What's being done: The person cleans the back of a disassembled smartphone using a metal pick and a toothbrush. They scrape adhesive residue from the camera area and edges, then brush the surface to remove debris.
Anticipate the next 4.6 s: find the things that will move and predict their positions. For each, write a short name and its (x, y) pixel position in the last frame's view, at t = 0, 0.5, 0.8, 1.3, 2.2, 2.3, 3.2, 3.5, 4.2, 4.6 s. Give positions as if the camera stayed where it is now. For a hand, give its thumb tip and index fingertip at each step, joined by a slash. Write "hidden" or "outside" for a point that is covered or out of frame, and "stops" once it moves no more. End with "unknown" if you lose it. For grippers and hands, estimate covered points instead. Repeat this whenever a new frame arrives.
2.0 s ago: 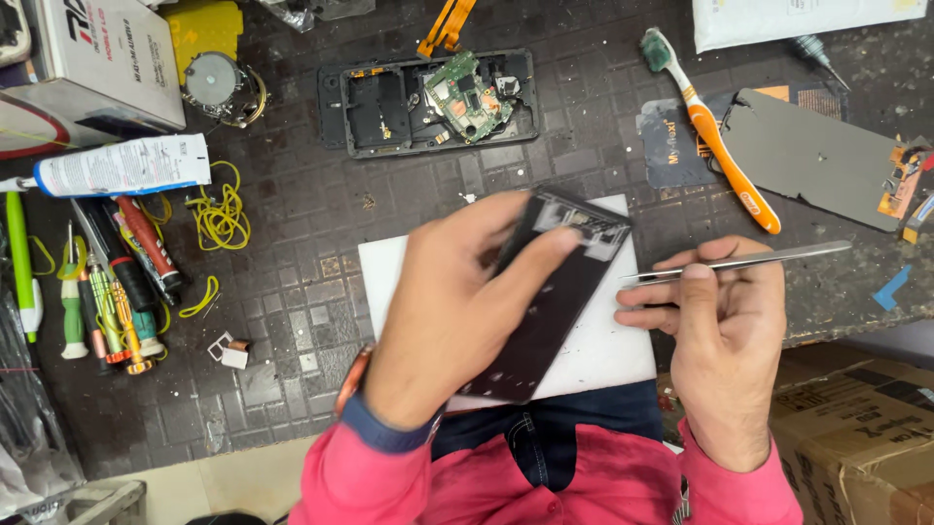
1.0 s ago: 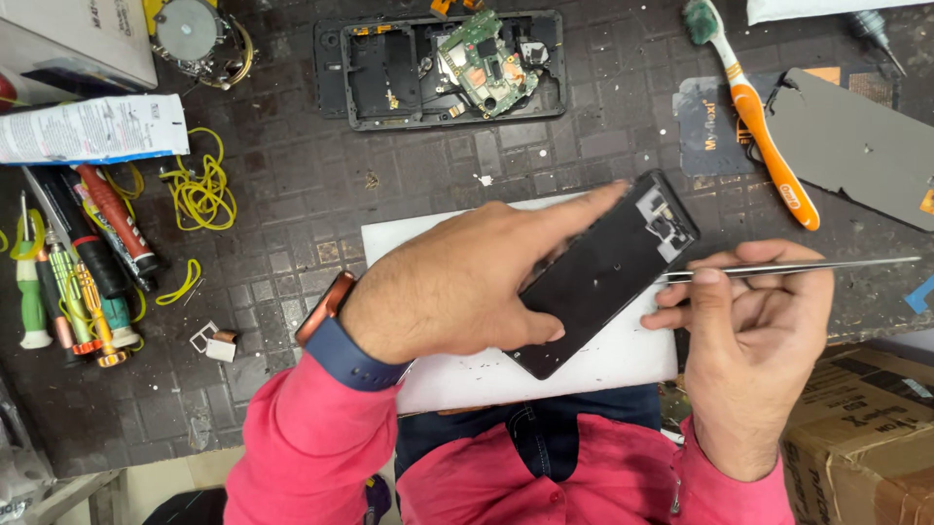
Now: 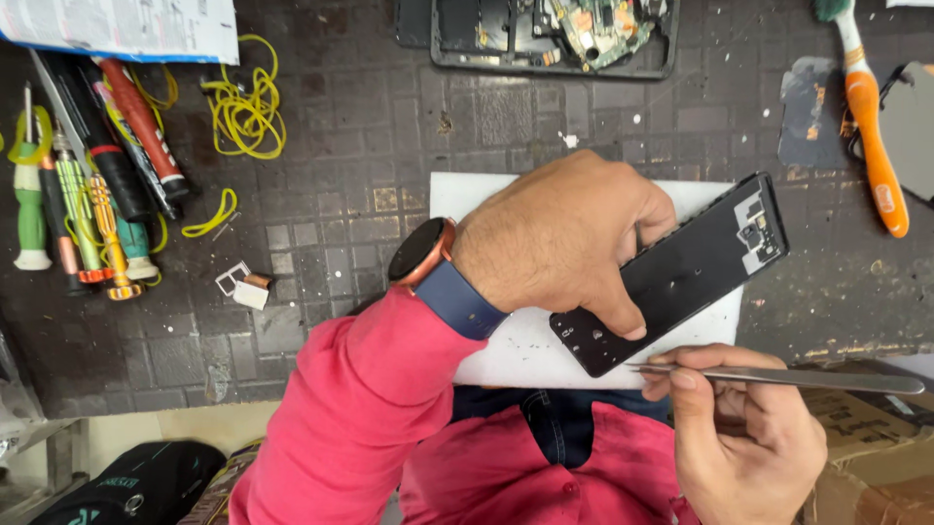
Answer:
metal tweezers: (778, 376) (766, 375) (760, 375) (762, 373) (768, 385) (768, 387) (757, 374) (752, 373) (758, 381) (765, 386)
left hand: (627, 327)/(629, 261) (624, 326)/(611, 262) (623, 326)/(610, 260) (624, 323)/(611, 262) (625, 325)/(615, 263) (625, 325)/(614, 262) (620, 325)/(606, 261) (622, 327)/(606, 264) (623, 326)/(610, 262) (624, 327)/(614, 264)
right hand: (683, 368)/(694, 354) (678, 368)/(682, 353) (669, 366)/(674, 355) (675, 362)/(681, 355) (681, 371)/(697, 358) (682, 372)/(697, 359) (670, 370)/(680, 356) (664, 370)/(674, 354) (669, 371)/(679, 358) (677, 368)/(691, 360)

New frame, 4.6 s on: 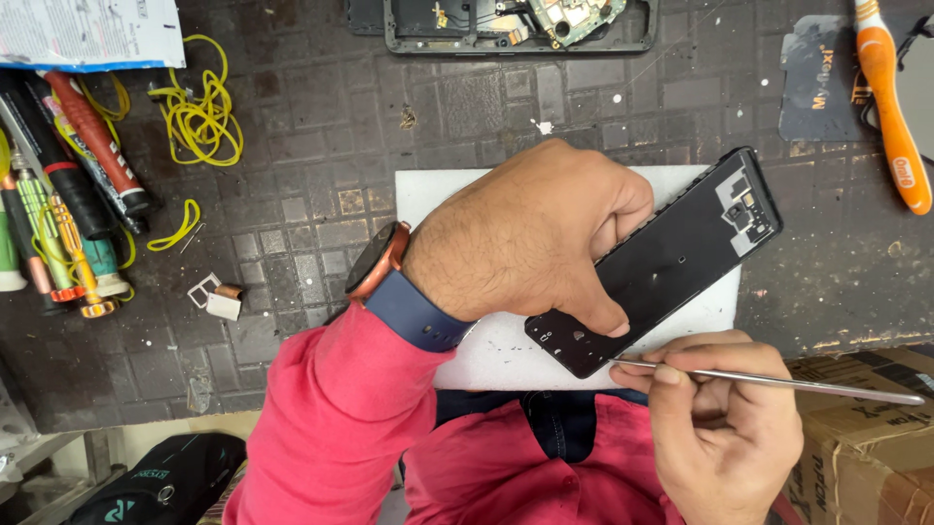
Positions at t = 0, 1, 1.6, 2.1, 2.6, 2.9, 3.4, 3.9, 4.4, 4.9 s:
black smartphone frame with silver camera area: (661, 264) (651, 249) (649, 245) (652, 241) (653, 247) (650, 248) (707, 263) (778, 241) (788, 246) (703, 278)
metal tweezers: (765, 381) (672, 404) (652, 407) (662, 416) (659, 425) (654, 419) (777, 389) (773, 395) (806, 350) (792, 333)
left hand: (606, 323)/(593, 255) (651, 274)/(622, 250) (648, 270)/(615, 247) (646, 271)/(614, 249) (653, 276)/(620, 247) (650, 276)/(617, 251) (704, 299)/(684, 262) (753, 294)/(762, 243) (747, 321)/(768, 252) (743, 354)/(785, 195)
right hand: (670, 361)/(684, 353) (611, 377)/(651, 343) (614, 368)/(645, 352) (607, 367)/(647, 344) (609, 370)/(645, 358) (607, 374)/(643, 360) (731, 388)/(710, 368) (766, 422)/(744, 371) (724, 374)/(733, 330) (739, 362)/(718, 325)

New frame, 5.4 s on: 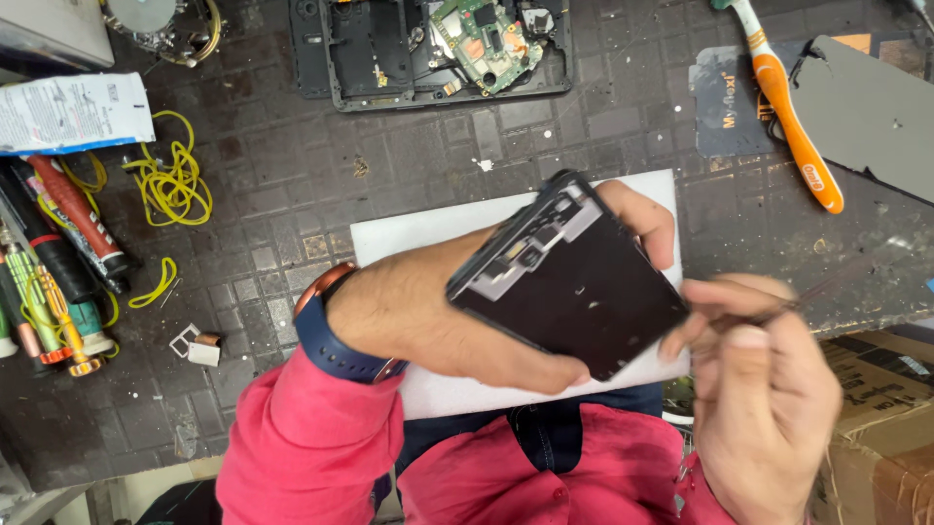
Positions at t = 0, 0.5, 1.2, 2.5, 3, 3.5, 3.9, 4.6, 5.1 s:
black smartphone frame with silver camera area: (575, 284) (575, 269) (571, 269) (569, 267) (564, 267) (564, 271) (566, 269) (568, 271) (574, 265)
metal tweezers: (773, 312) (810, 343) (797, 344) (786, 378) (743, 421) (738, 420) (771, 408) (770, 416) (767, 405)
left hand: (578, 377)/(648, 271) (567, 358)/(636, 252) (562, 358)/(631, 258) (565, 356)/(633, 259) (558, 359)/(626, 254) (554, 359)/(622, 261) (560, 357)/(631, 258) stops
right hand: (749, 332)/(710, 301) (735, 328)/(763, 318) (730, 326)/(751, 324) (695, 346)/(717, 342) (673, 353)/(700, 358) (660, 361)/(685, 361) (693, 354)/(724, 360) (688, 351)/(714, 355) (687, 345)/(715, 351)

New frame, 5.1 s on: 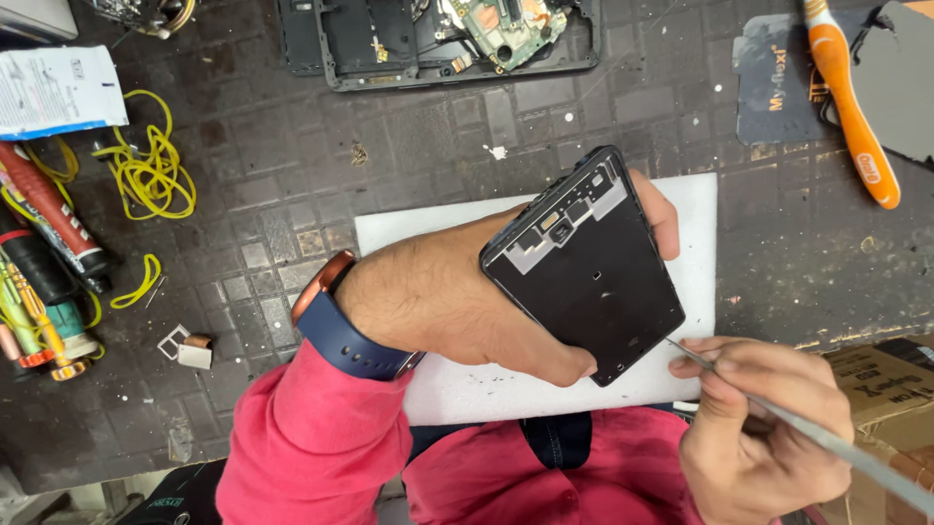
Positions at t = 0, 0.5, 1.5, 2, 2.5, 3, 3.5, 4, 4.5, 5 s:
metal tweezers: (800, 423) (816, 383) (832, 378) (823, 364) (825, 361) (805, 331) (827, 341) (812, 332) (818, 339) (819, 338)
left hand: (574, 372)/(654, 259) (577, 374)/(658, 261) (581, 373)/(657, 277) (580, 373)/(666, 273) (580, 375)/(660, 277) (582, 376)/(665, 275) (585, 373)/(674, 267) (584, 374)/(664, 271) stops
right hand: (711, 352)/(741, 359) (715, 347)/(729, 351) (747, 359)/(769, 340) (747, 343)/(755, 351) (742, 341)/(751, 348) (723, 337)/(727, 329) (740, 329)/(751, 326) (720, 334)/(726, 327) (734, 327)/(743, 324) (736, 328)/(747, 328)

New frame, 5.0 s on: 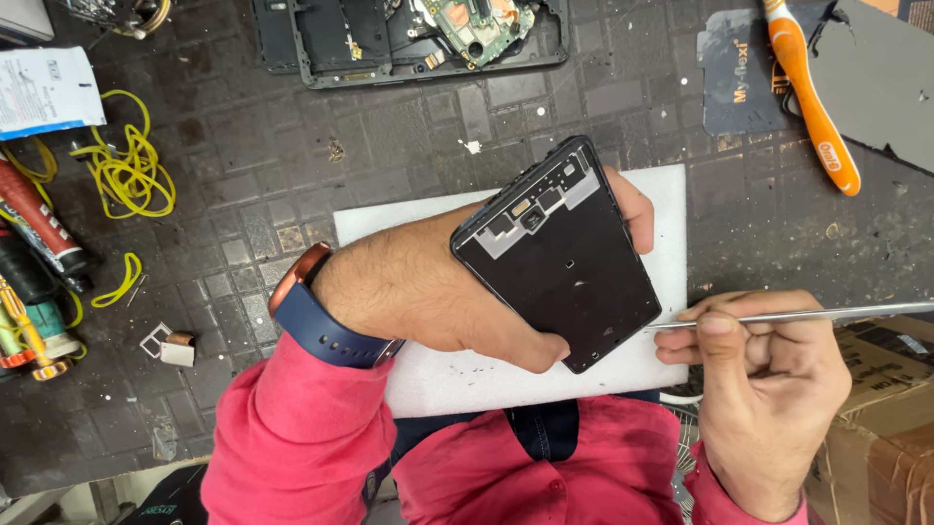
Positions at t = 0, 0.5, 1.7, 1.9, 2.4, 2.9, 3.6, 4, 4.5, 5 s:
metal tweezers: (792, 316) (788, 315) (669, 389) (657, 379) (793, 382) (771, 379) (823, 409) (777, 374) (773, 362) (761, 364)
right hand: (713, 310)/(724, 309) (698, 314)/(711, 307) (656, 364)/(652, 332) (656, 370)/(653, 328) (761, 360)/(765, 353) (732, 360)/(727, 364) (755, 401)/(774, 353) (695, 361)/(718, 349) (689, 351)/(710, 340) (666, 355)/(678, 343)

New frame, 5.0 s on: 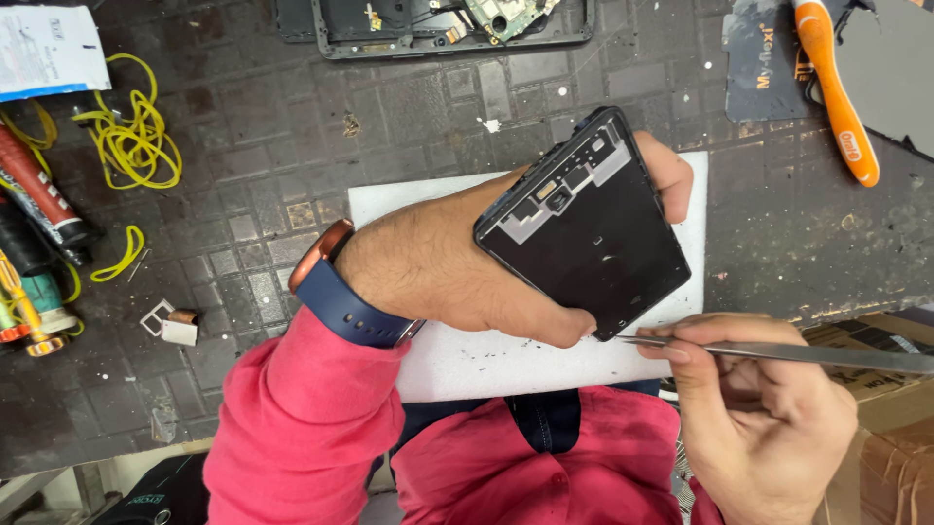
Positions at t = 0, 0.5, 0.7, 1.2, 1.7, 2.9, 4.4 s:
black smartphone frame with silver camera area: (590, 230) (592, 225) (598, 223) (589, 225) (589, 218) (590, 216) (568, 329)
metal tweezers: (778, 351) (782, 359) (793, 376) (764, 341) (841, 334) (876, 459) (775, 260)
left hand: (587, 334)/(673, 222) (590, 324)/(675, 218) (590, 321)/(671, 220) (589, 321)/(670, 221) (596, 322)/(663, 208) (591, 325)/(652, 198) (588, 348)/(630, 275)
right hand: (681, 342)/(693, 330) (681, 338)/(699, 329) (692, 339)/(714, 332) (659, 342)/(667, 332) (775, 351)/(764, 343) (790, 389)/(796, 374) (712, 280)/(717, 274)

